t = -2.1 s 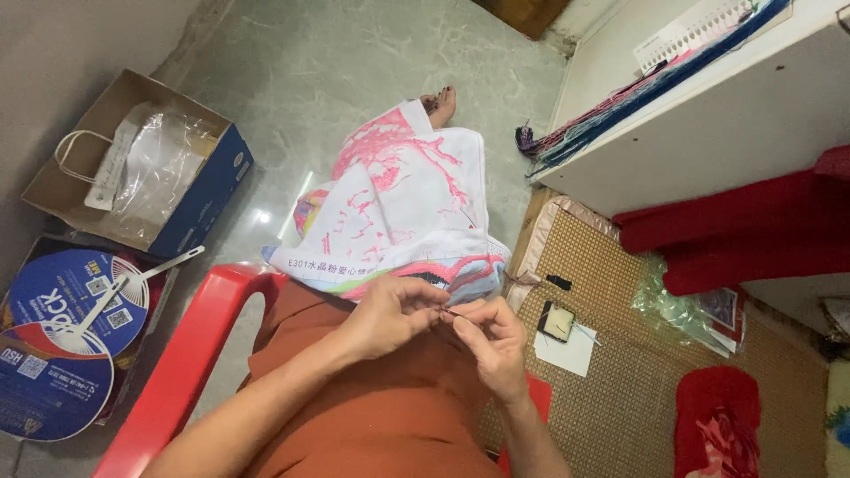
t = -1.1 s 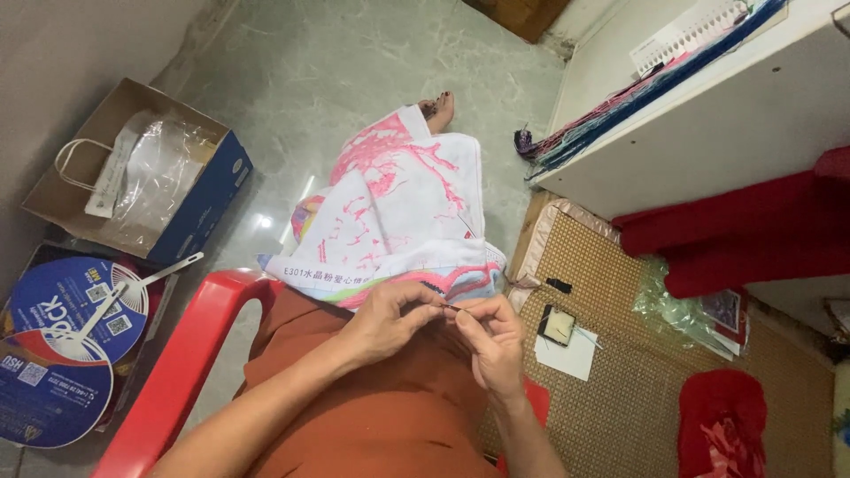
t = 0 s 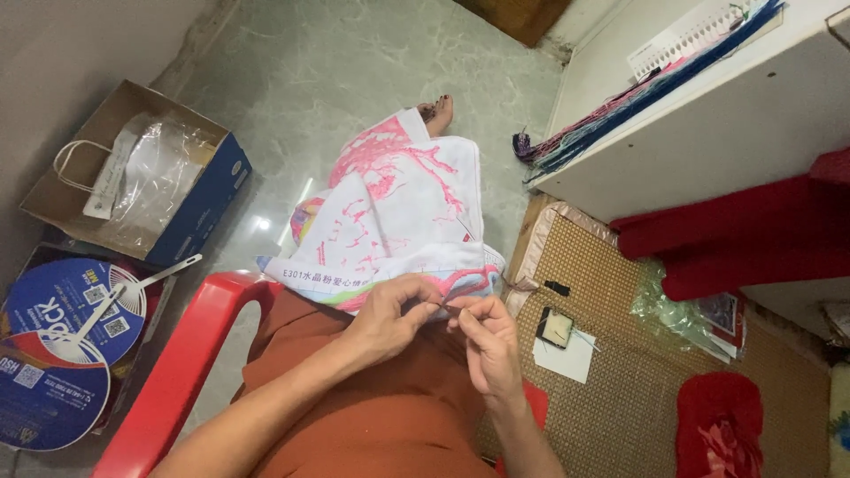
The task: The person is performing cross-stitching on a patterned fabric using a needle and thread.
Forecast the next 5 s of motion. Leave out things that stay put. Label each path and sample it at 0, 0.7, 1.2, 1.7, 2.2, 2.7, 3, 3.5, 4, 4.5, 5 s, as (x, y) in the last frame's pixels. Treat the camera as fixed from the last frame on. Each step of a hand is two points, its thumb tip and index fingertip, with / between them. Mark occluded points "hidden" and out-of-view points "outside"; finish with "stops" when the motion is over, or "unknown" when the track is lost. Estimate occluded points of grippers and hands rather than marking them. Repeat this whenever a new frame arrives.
left hand: (434, 305)/(437, 308) (415, 309)/(431, 317) (424, 310)/(436, 309) (444, 313)/(438, 307) (444, 309)/(443, 307) (445, 312)/(446, 307) (450, 311)/(444, 313) (448, 309)/(438, 315) (450, 311)/(448, 312) (449, 316)/(447, 315) (445, 309)/(448, 305)
right hand: (461, 314)/(469, 317) (464, 320)/(468, 325) (462, 320)/(467, 326) (458, 321)/(462, 328) (460, 323)/(463, 329) (459, 322)/(463, 330) (462, 319)/(466, 326) (456, 319)/(459, 327) (464, 316)/(468, 324) (462, 318)/(465, 325) (475, 319)/(483, 326)

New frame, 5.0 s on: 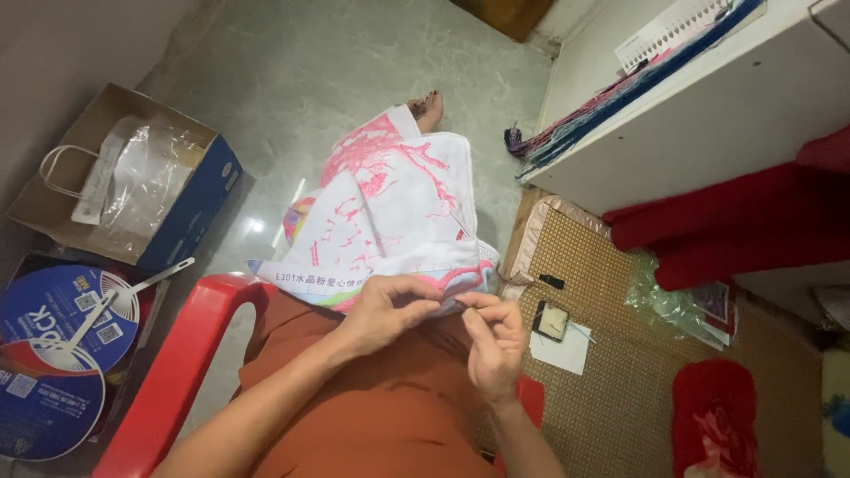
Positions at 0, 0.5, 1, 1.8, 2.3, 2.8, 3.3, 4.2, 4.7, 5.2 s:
left hand: (439, 305)/(442, 302) (435, 300)/(438, 289) (439, 302)/(441, 299) (410, 308)/(429, 311) (443, 312)/(441, 306) (439, 308)/(439, 309) (438, 308)/(437, 309) (439, 309)/(437, 312) (434, 304)/(434, 298) (434, 303)/(444, 299)
right hand: (469, 314)/(477, 321) (465, 310)/(469, 319) (460, 311)/(464, 320) (459, 311)/(465, 320) (457, 313)/(465, 320) (456, 313)/(462, 322) (454, 314)/(459, 320) (456, 315)/(461, 322) (462, 311)/(469, 315) (460, 309)/(465, 316)

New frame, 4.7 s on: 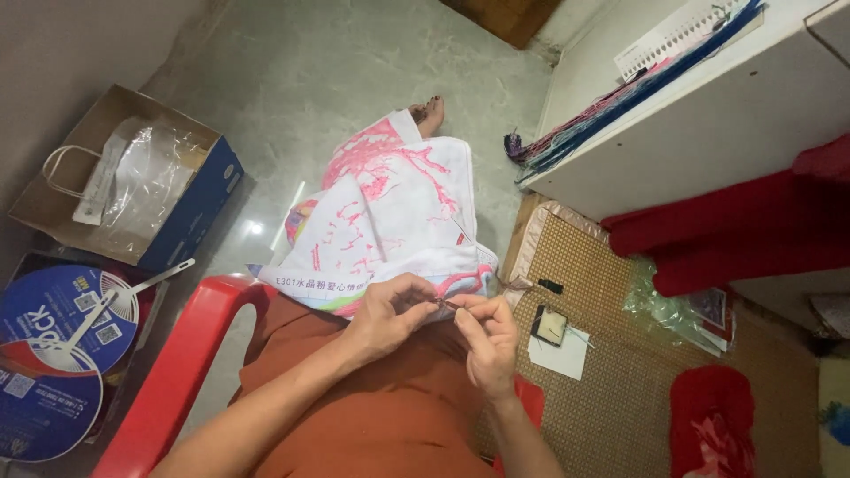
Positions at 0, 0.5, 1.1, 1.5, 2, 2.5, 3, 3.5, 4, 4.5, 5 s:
left hand: (434, 307)/(435, 301) (435, 306)/(445, 301) (437, 310)/(445, 297) (421, 311)/(428, 315) (428, 318)/(439, 307) (438, 308)/(438, 311) (440, 311)/(442, 312) (436, 303)/(440, 304) (430, 304)/(435, 304) (433, 304)/(438, 301) (416, 318)/(436, 317)

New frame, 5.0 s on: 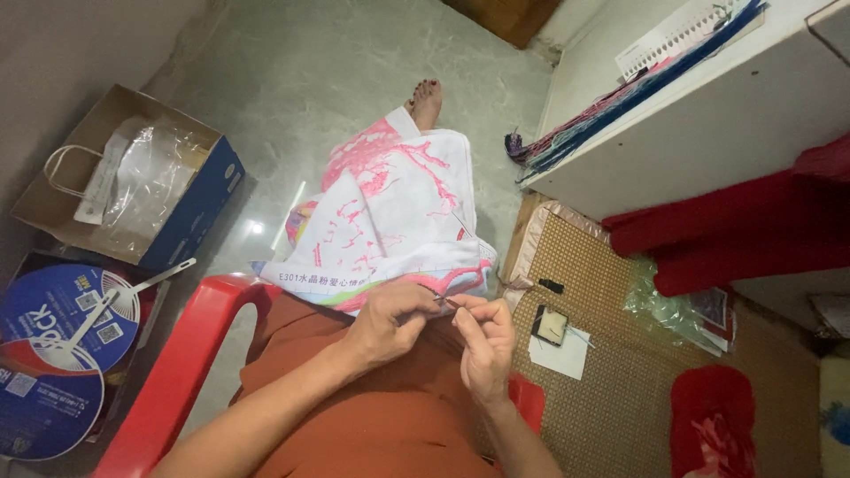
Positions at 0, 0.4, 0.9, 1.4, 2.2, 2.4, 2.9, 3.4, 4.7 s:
white and pink cross-stitch fabric: (388, 220) (385, 218) (384, 218) (383, 218) (378, 222) (378, 223) (378, 222) (377, 221) (420, 211)
spare sewing needle: (450, 303) (450, 302) (444, 302) (442, 307) (448, 304) (453, 306) (441, 303) (440, 304) (574, 337)
left hand: (417, 316)/(437, 315) (440, 312)/(436, 307) (431, 297)/(426, 309) (429, 299)/(422, 309) (433, 308)/(424, 314) (430, 305)/(429, 310) (433, 306)/(430, 310) (433, 307)/(430, 309) (407, 311)/(402, 314)
right hand: (462, 313)/(470, 321) (462, 314)/(469, 319) (455, 314)/(462, 323) (454, 317)/(461, 326) (456, 308)/(462, 319) (458, 307)/(468, 309) (444, 310)/(441, 296) (444, 310)/(442, 309) (575, 335)/(575, 336)

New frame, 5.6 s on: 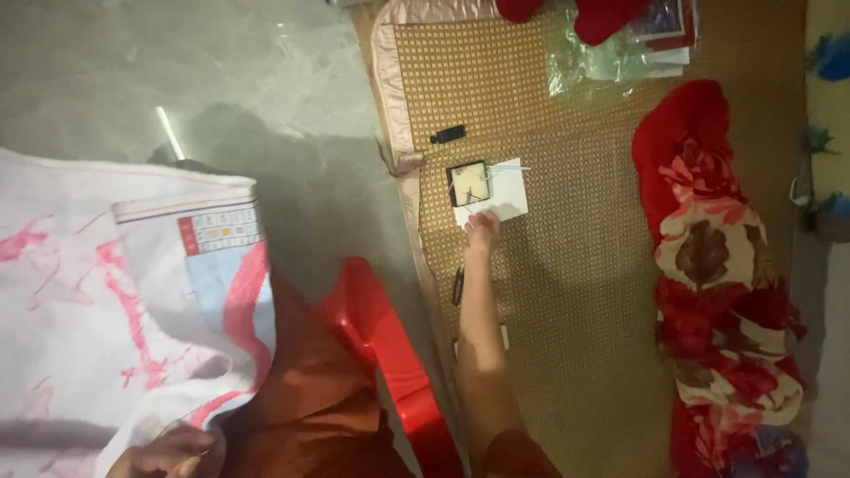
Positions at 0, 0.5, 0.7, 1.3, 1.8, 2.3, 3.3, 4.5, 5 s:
white and pink cross-stitch fabric: (33, 398) (10, 428) outside outside (16, 438) outside (11, 452) (23, 443) (6, 461)
sewing needle with black thread: hidden (189, 469) outside (206, 436) outside outside outside outside outside
right hand: (475, 213)/(489, 211) (233, 472)/(210, 468) outside (215, 427)/(203, 433) (256, 476)/outside outside outside outside outside

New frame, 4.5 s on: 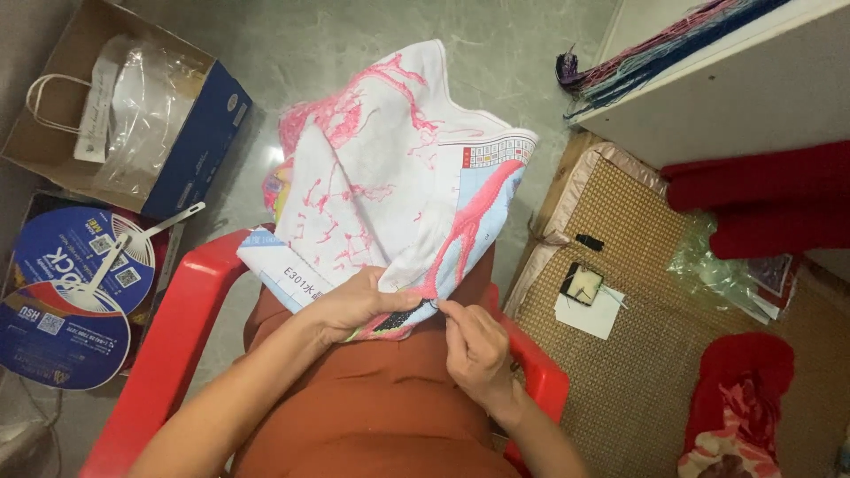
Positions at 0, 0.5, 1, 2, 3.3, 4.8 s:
white and pink cross-stitch fabric: (388, 197) (387, 196) (386, 196) (381, 198) (359, 207) (356, 224)
sewing needle with black thread: (436, 303) (434, 301) (434, 302) (437, 310) hidden (411, 283)
left hand: (420, 300)/(422, 300) (423, 299)/(414, 307) (421, 300)/(423, 301) (430, 303)/(439, 287) (391, 299)/(380, 306) (384, 327)/(382, 304)
right hand: (458, 314)/(443, 301) (457, 312)/(443, 300) (460, 313)/(442, 301) (451, 318)/(443, 308) (428, 313)/(406, 275) (409, 272)/(406, 284)

